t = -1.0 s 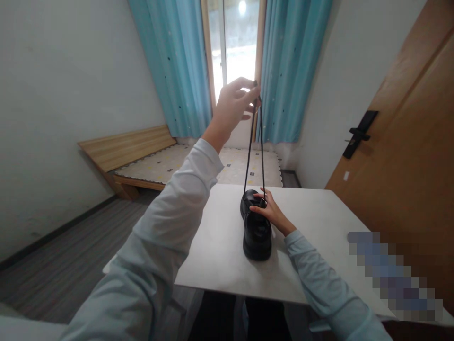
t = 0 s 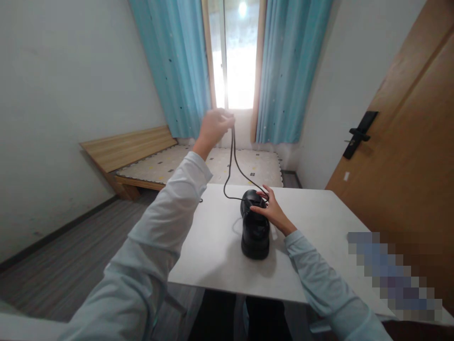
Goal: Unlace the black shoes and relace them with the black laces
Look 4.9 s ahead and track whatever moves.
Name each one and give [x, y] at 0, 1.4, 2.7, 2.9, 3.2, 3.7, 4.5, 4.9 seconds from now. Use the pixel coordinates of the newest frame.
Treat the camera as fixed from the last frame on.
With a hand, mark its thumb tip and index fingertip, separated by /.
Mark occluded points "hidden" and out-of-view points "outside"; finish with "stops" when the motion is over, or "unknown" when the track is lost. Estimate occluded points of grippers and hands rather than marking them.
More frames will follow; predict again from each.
black shoelace: [235, 166] [243, 199] [240, 197] [242, 198] [243, 199] [246, 200] [243, 196] [263, 191]
left hand: [234, 122]/[233, 121] [241, 201]/[242, 200] [244, 203]/[245, 201] [244, 202]/[245, 198] [244, 206]/[247, 201] [241, 204]/[245, 198] [227, 187]/[229, 190] [241, 197]/[242, 194]
right hand: [251, 207]/[262, 186] [253, 205]/[249, 201] [251, 205]/[249, 203] [251, 206]/[249, 204] [251, 206]/[250, 205] [252, 204]/[250, 205] [260, 197]/[258, 198] [277, 186]/[277, 187]

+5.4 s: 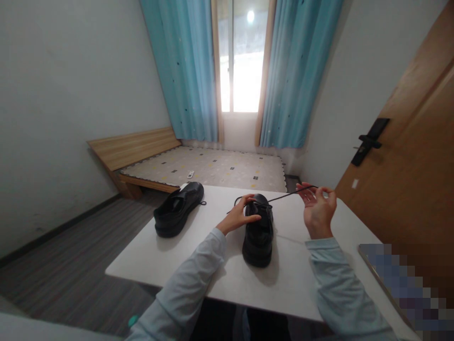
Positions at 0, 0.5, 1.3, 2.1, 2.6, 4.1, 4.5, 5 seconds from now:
black shoelace: [279, 198] [284, 202] [272, 203] [269, 212] [264, 211] [240, 204] [241, 204] [251, 208]
left hand: [259, 218]/[255, 195] [257, 217]/[255, 199] [257, 218]/[262, 207] [259, 217]/[264, 211] [261, 216]/[263, 213] [218, 182]/[216, 185] [235, 191]/[234, 194] [252, 211]/[251, 211]
right hand: [318, 184]/[322, 188] [340, 185]/[348, 186] [280, 200]/[282, 201] [266, 210]/[270, 210] [263, 211]/[263, 208] [266, 218]/[264, 202] [265, 217]/[261, 203] [260, 215]/[258, 214]

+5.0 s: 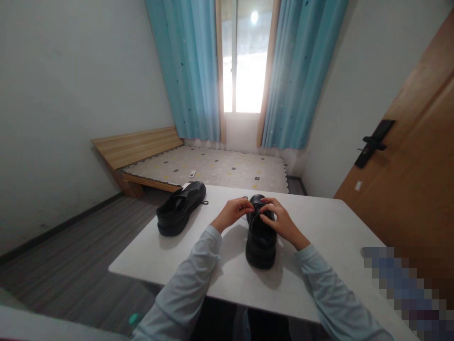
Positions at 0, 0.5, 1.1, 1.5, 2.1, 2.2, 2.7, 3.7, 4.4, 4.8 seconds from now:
black shoelace: [253, 208] [254, 209] [259, 208] [262, 207] [263, 214] [258, 213] [245, 205] [246, 204] [260, 209] [274, 202]
left hand: [253, 211]/[253, 211] [255, 213]/[253, 210] [261, 222]/[258, 199] [258, 222]/[256, 199] [257, 221]/[254, 200] [252, 211]/[250, 197] [236, 206]/[232, 205] [243, 196]/[242, 196] [261, 210]/[260, 205] [263, 215]/[268, 203]
right hand: [261, 215]/[260, 214] [259, 216]/[256, 214] [262, 213]/[262, 215] [277, 203]/[277, 207] [277, 212]/[275, 218] [271, 216]/[268, 220] [268, 205]/[265, 203] [273, 202]/[269, 199] [263, 206]/[264, 208] [284, 193]/[285, 197]

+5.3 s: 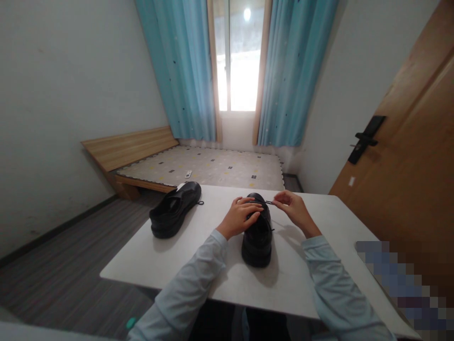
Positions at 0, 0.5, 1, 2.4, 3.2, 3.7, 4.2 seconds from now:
black shoelace: [270, 204] [269, 204] [268, 206] [268, 208] [266, 205] [254, 198] [247, 205]
left hand: [259, 214]/[264, 211] [259, 214]/[265, 211] [259, 213]/[264, 205] [262, 207]/[261, 209] [262, 209]/[262, 209] [251, 189]/[251, 192] [238, 184]/[238, 188]
right hand: [272, 201]/[275, 200] [271, 206]/[270, 201] [269, 207]/[269, 209] [269, 208]/[268, 210] [268, 206]/[267, 209] [259, 214]/[265, 190] [260, 215]/[264, 190]

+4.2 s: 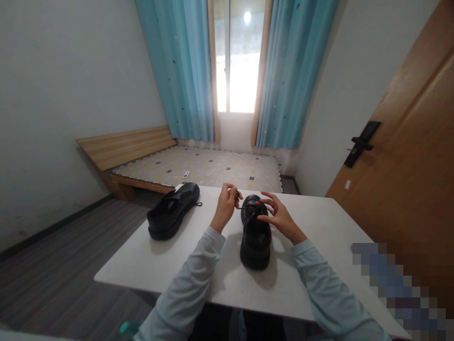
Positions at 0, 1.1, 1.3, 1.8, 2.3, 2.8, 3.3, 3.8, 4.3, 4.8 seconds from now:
black shoelace: [245, 207] [247, 211] [242, 209] [240, 196] [238, 194] [235, 195] [244, 201] [246, 203] [248, 206] [246, 208]
left hand: [237, 187]/[236, 191] [248, 207]/[246, 207] [244, 202]/[244, 203] [231, 188]/[233, 195] [227, 186]/[228, 191] [219, 186]/[221, 183] [241, 200]/[241, 192] [246, 202]/[246, 195] [249, 207]/[249, 200] [246, 212]/[246, 212]
right hand: [258, 218]/[262, 193] [263, 207]/[263, 208] [259, 216]/[261, 208] [258, 220]/[262, 203] [259, 220]/[261, 202] [259, 221]/[260, 203] [259, 219]/[256, 212] [259, 217]/[253, 213] [258, 217]/[252, 212] [259, 208]/[252, 211]

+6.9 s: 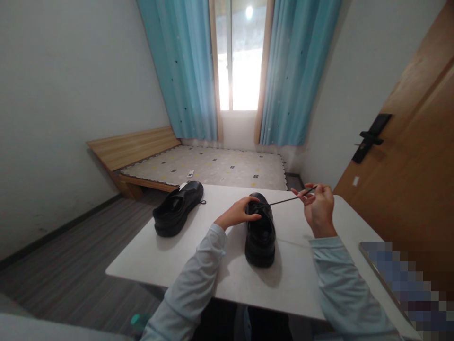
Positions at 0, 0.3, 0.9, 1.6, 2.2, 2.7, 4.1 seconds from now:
black shoelace: [280, 202] [282, 204] [271, 207] [265, 209] [267, 209] [258, 201] [258, 206]
left hand: [260, 218]/[259, 202] [260, 217]/[259, 203] [262, 218]/[261, 199] [265, 216]/[263, 211] [264, 214]/[262, 214] [253, 196]/[249, 198] [251, 198]/[249, 199]
right hand: [318, 181]/[316, 187] [308, 183]/[307, 189] [271, 204]/[268, 204] [265, 207]/[264, 207] [261, 221]/[262, 197] [264, 223]/[263, 196] [269, 202]/[269, 203]

